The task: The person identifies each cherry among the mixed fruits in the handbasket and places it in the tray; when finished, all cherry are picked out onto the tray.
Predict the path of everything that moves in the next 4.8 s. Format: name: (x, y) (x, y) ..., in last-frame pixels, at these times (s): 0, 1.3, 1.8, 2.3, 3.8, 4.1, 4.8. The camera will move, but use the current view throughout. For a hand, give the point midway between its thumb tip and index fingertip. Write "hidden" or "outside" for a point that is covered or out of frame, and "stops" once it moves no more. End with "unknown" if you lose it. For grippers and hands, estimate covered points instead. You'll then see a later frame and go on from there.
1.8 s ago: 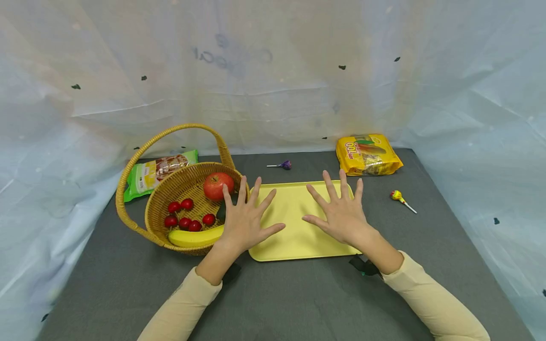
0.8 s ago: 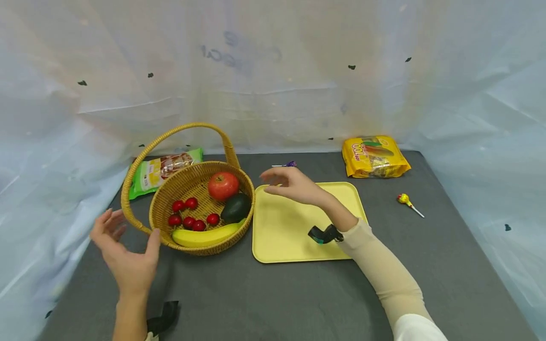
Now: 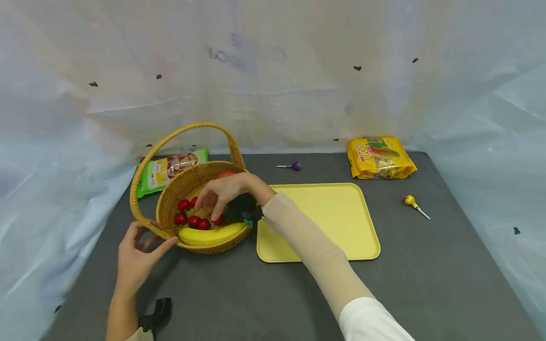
red cherry: (218, 220) (212, 214) (282, 194) (279, 197) hidden (276, 205) (276, 205)
red cherry: (204, 224) (204, 224) (204, 224) (204, 224) hidden (207, 226) (249, 182)
right hand: (198, 215) (205, 216) (275, 196) (273, 198) (191, 225) (198, 231) (238, 188)

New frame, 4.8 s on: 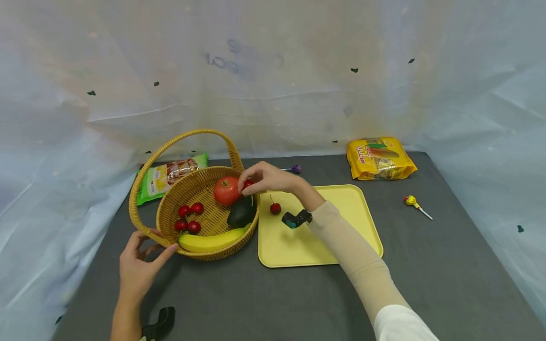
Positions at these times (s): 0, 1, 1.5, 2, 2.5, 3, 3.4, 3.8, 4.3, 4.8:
red cherry: (248, 186) (302, 203) stops
red cherry: (194, 227) (194, 227) (194, 227) (194, 227) (194, 227) (194, 227) (194, 227) (210, 194) (304, 192) (329, 202)
right hand: (237, 192) (295, 205) (295, 208) (254, 184) (182, 217) (183, 230) (186, 232) (194, 206) (297, 193) (323, 206)

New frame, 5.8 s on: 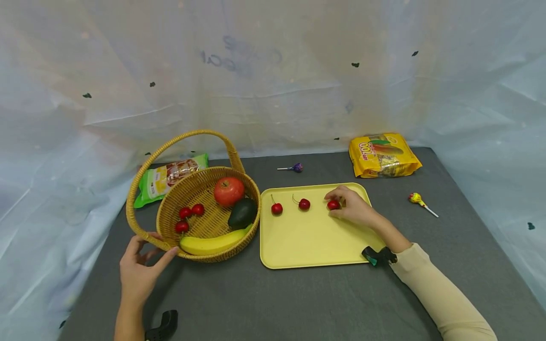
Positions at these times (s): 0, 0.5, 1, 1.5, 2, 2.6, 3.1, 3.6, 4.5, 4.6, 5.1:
red cherry: (198, 209) (198, 209) (198, 209) (198, 209) (198, 209) (198, 209) (198, 209) (198, 209) (204, 230) (205, 231) (208, 202)
right hand: (324, 207) (324, 206) (307, 202) (299, 208) (321, 209) (325, 207) (318, 195) (206, 204) (197, 232) (199, 234) (200, 203)

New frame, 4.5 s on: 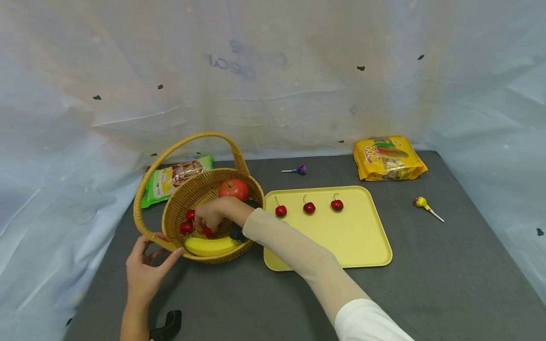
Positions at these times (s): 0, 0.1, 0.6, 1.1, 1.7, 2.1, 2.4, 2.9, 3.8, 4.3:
red cherry: (208, 230) (209, 231) (213, 202) (272, 222) (281, 239) stops
red cherry: (190, 215) (190, 215) (190, 215) (190, 215) (190, 215) (190, 215) (190, 215) (190, 215) (190, 215) (206, 230)
right hand: (202, 232) (204, 234) (205, 203) (263, 226) (276, 243) (275, 241) (275, 239) (247, 201) (183, 220) (201, 231)

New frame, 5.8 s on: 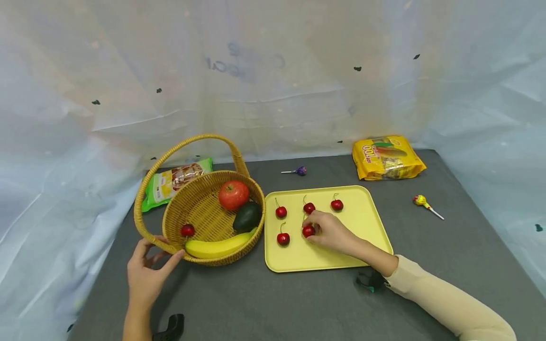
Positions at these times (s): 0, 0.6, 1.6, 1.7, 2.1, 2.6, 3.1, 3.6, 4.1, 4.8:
red cherry: (188, 230) (188, 230) (188, 230) (188, 230) (188, 230) (188, 230) (186, 235) (199, 236) (227, 202) (327, 222)
right hand: (302, 236) (303, 239) (294, 221) (281, 214) (202, 210) (177, 236) (181, 238) (191, 240) (221, 202) (320, 225)

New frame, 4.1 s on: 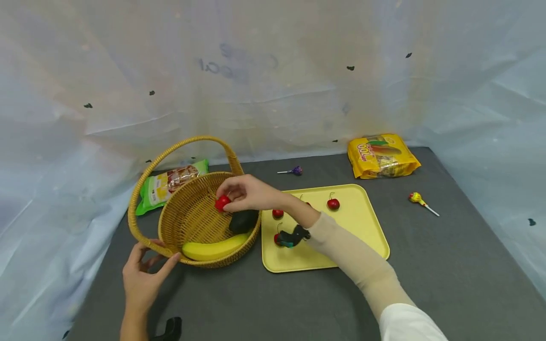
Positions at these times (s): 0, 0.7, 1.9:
red cherry: (223, 204) (323, 222) (339, 228)
right hand: (217, 204) (316, 224) (333, 232)

